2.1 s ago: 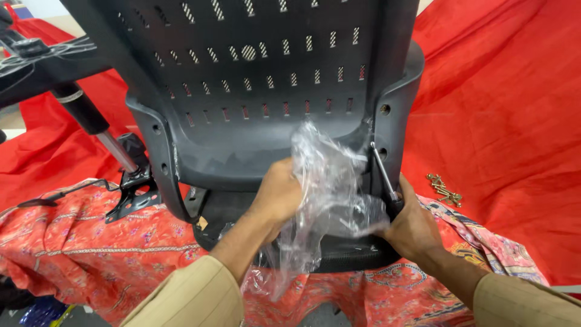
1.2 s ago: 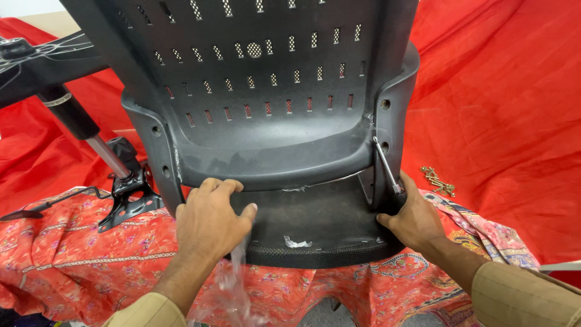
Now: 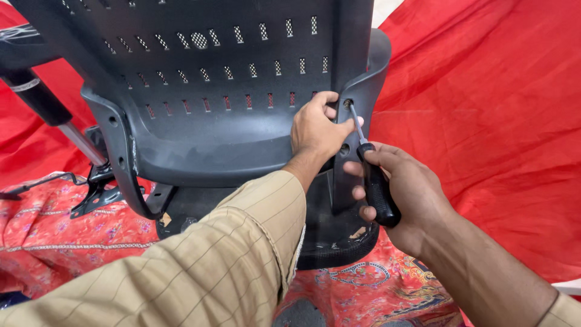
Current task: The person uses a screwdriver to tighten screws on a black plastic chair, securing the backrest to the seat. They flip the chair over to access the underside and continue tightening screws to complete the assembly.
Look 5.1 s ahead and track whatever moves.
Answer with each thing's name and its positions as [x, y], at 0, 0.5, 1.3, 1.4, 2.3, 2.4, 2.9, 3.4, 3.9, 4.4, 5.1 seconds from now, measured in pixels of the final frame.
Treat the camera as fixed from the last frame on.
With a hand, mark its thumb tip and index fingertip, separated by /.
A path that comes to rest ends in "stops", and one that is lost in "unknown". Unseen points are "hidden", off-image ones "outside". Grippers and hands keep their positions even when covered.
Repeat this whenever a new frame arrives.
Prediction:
black-handled screwdriver: [369, 158] [362, 162] [367, 162] [365, 163] [370, 159] [368, 158] [359, 162] [364, 161] [369, 141] [365, 139] [366, 149]
left hand: [357, 124]/[333, 98] [361, 133]/[321, 119] [361, 126]/[325, 122] [361, 127]/[325, 123] [357, 124]/[329, 87] [354, 120]/[329, 88] [352, 116]/[330, 90] [353, 117]/[329, 89] [368, 128]/[329, 95] [368, 124]/[328, 109] [364, 123]/[327, 109]
right hand: [372, 153]/[359, 150] [368, 165]/[357, 156] [359, 176]/[365, 161] [368, 174]/[364, 166] [373, 177]/[373, 147] [371, 179]/[369, 143] [365, 167]/[355, 162] [368, 169]/[364, 165] [382, 143]/[369, 144] [379, 139]/[361, 142] [363, 153]/[361, 177]

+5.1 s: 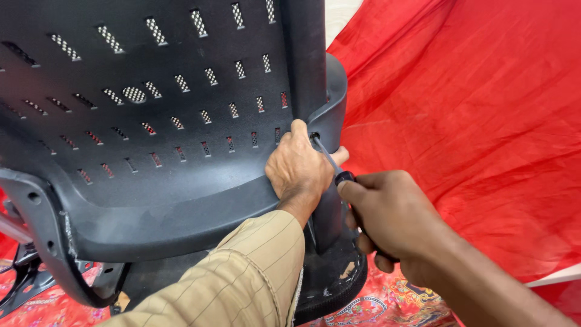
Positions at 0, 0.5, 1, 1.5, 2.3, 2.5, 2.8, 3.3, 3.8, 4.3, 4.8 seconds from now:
black-handled screwdriver: [347, 182] [352, 176] [347, 178] [354, 179] [355, 176] [352, 179] [353, 174] [348, 174] [347, 173] [352, 175] [351, 169]
right hand: [344, 186]/[344, 210] [378, 176]/[352, 175] [354, 179]/[354, 189] [365, 176]/[343, 164] [361, 192]/[364, 166] [363, 190]/[359, 168] [387, 174]/[363, 181] [369, 176]/[365, 196] [363, 176]/[361, 191] [362, 186]/[357, 182] [365, 156]/[348, 172]

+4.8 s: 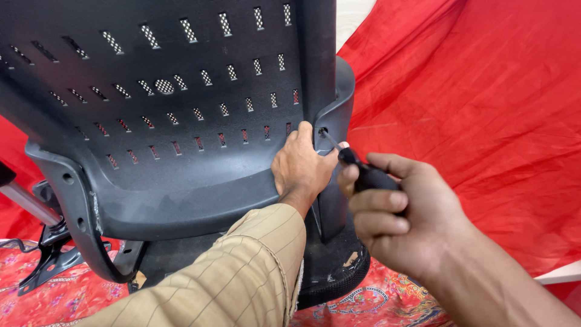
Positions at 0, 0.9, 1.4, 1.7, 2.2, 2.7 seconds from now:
black-handled screwdriver: [354, 163] [348, 174] [365, 158] [358, 167] [360, 172] [355, 179]
right hand: [368, 152]/[351, 166] [367, 172]/[349, 183] [404, 160]/[372, 163] [371, 161]/[361, 175] [389, 159]/[366, 169] [365, 191]/[360, 187]

